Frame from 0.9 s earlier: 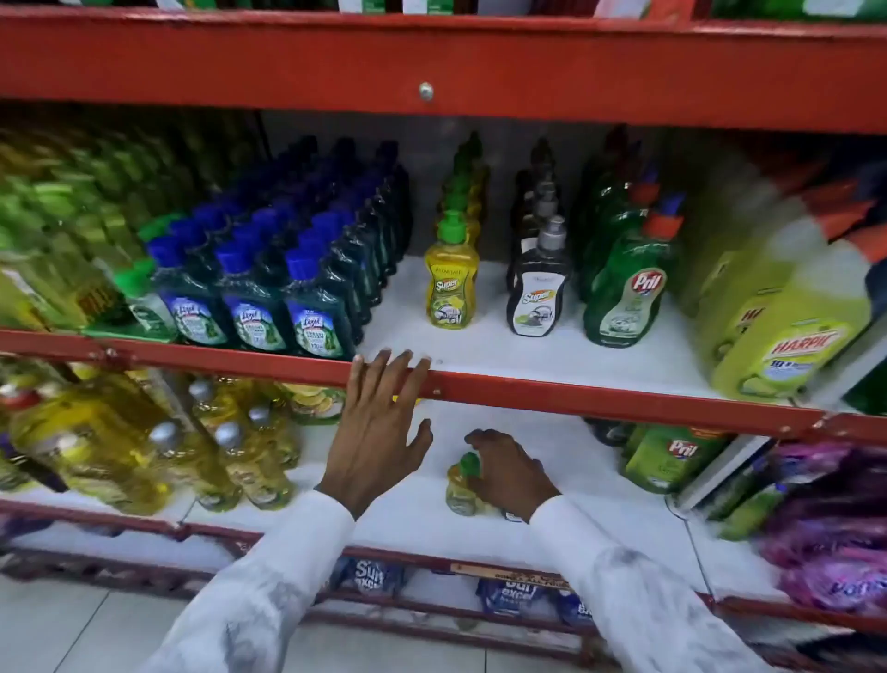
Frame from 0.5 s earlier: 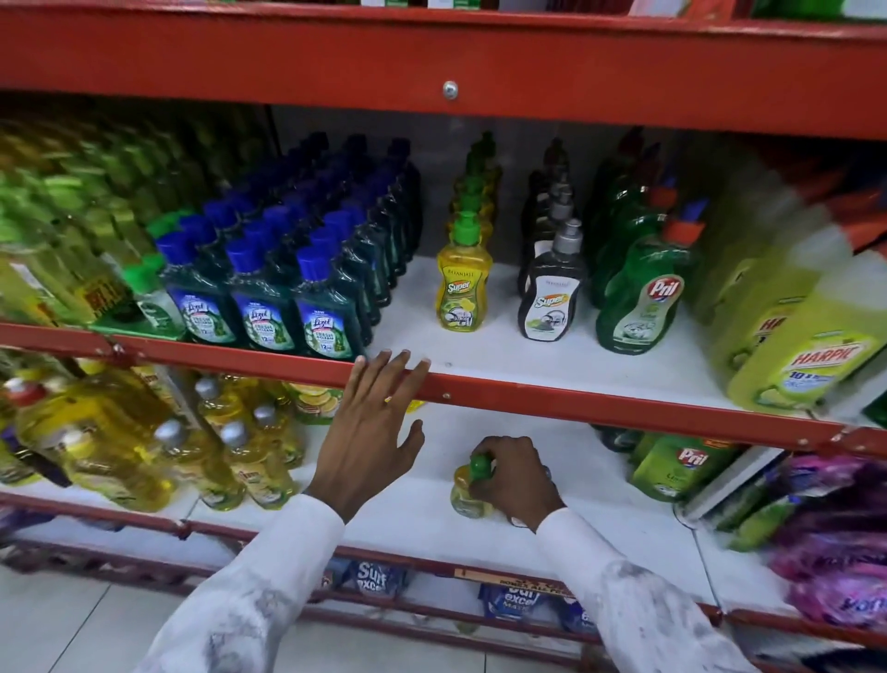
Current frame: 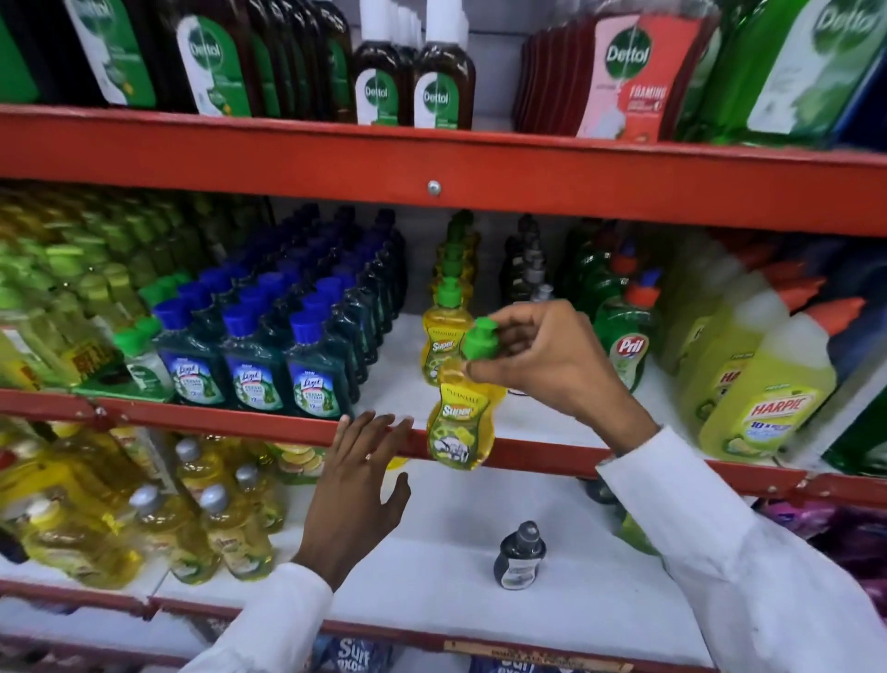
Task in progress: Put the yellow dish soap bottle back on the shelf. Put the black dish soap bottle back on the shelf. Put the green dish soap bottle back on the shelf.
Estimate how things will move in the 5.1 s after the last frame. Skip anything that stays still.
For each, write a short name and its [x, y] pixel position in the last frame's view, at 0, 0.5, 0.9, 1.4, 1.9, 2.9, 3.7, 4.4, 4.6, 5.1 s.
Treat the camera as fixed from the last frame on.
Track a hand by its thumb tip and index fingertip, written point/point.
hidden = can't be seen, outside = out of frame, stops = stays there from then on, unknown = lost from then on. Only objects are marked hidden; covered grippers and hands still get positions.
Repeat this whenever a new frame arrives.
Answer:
yellow dish soap bottle with green cap: [464, 402] [432, 370] stops
black dish soap bottle with grey cap: [520, 558] [520, 558] [520, 558] [520, 558] [536, 550] [535, 376] stops
green Pril dish soap bottle: hidden hidden hidden outside outside outside outside outside outside [638, 376]
left hand: [403, 477]/[406, 420] [401, 479]/[408, 421] [443, 482]/[441, 425] [470, 485]/[472, 426] [471, 486]/[472, 427] [474, 492]/[476, 430] [612, 505]/[610, 444] [603, 506]/[608, 443] [595, 502]/[604, 444] [568, 500]/[579, 445]
right hand: [462, 374]/[476, 339] [420, 342]/[445, 306] [495, 410]/[504, 359] [529, 558]/[529, 516] [538, 544]/[539, 522] [528, 338]/[542, 314] [876, 434]/outside outside [842, 382]/outside [607, 377]/[678, 368]

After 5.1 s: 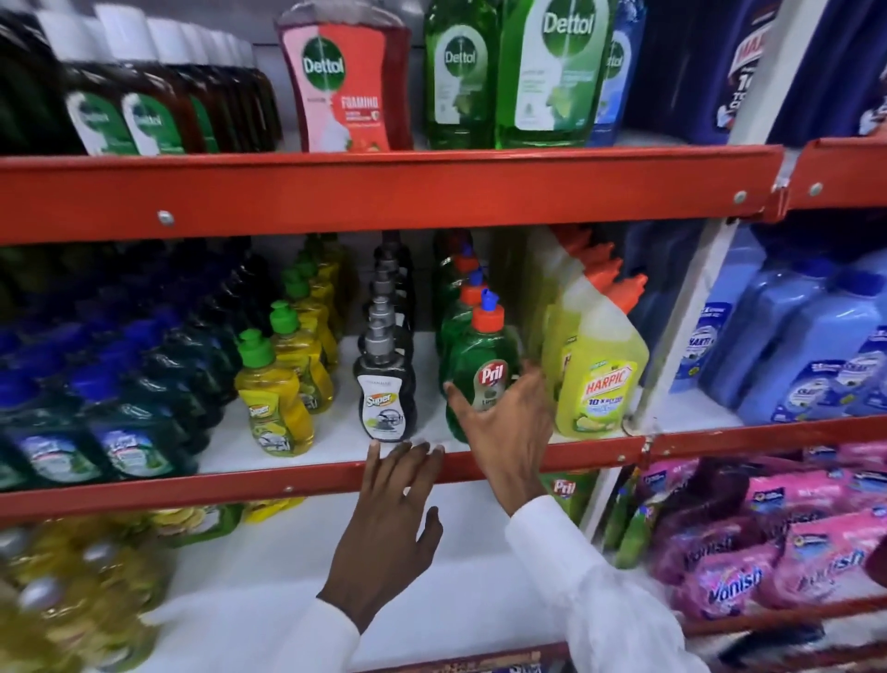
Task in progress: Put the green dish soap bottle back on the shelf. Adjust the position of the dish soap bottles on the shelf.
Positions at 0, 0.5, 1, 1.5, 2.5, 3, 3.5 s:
left hand: [431, 511]/[437, 453] [471, 428]/[458, 392] [458, 423]/[449, 391] [457, 425]/[450, 392] [373, 425]/[370, 401] [374, 426]/[364, 396] [254, 441]/[247, 400]
right hand: [448, 381]/[517, 360] [513, 414]/[516, 376] [502, 418]/[508, 392] [502, 421]/[511, 391] [413, 420]/[406, 393] [416, 419]/[418, 394] [295, 425]/[299, 396]

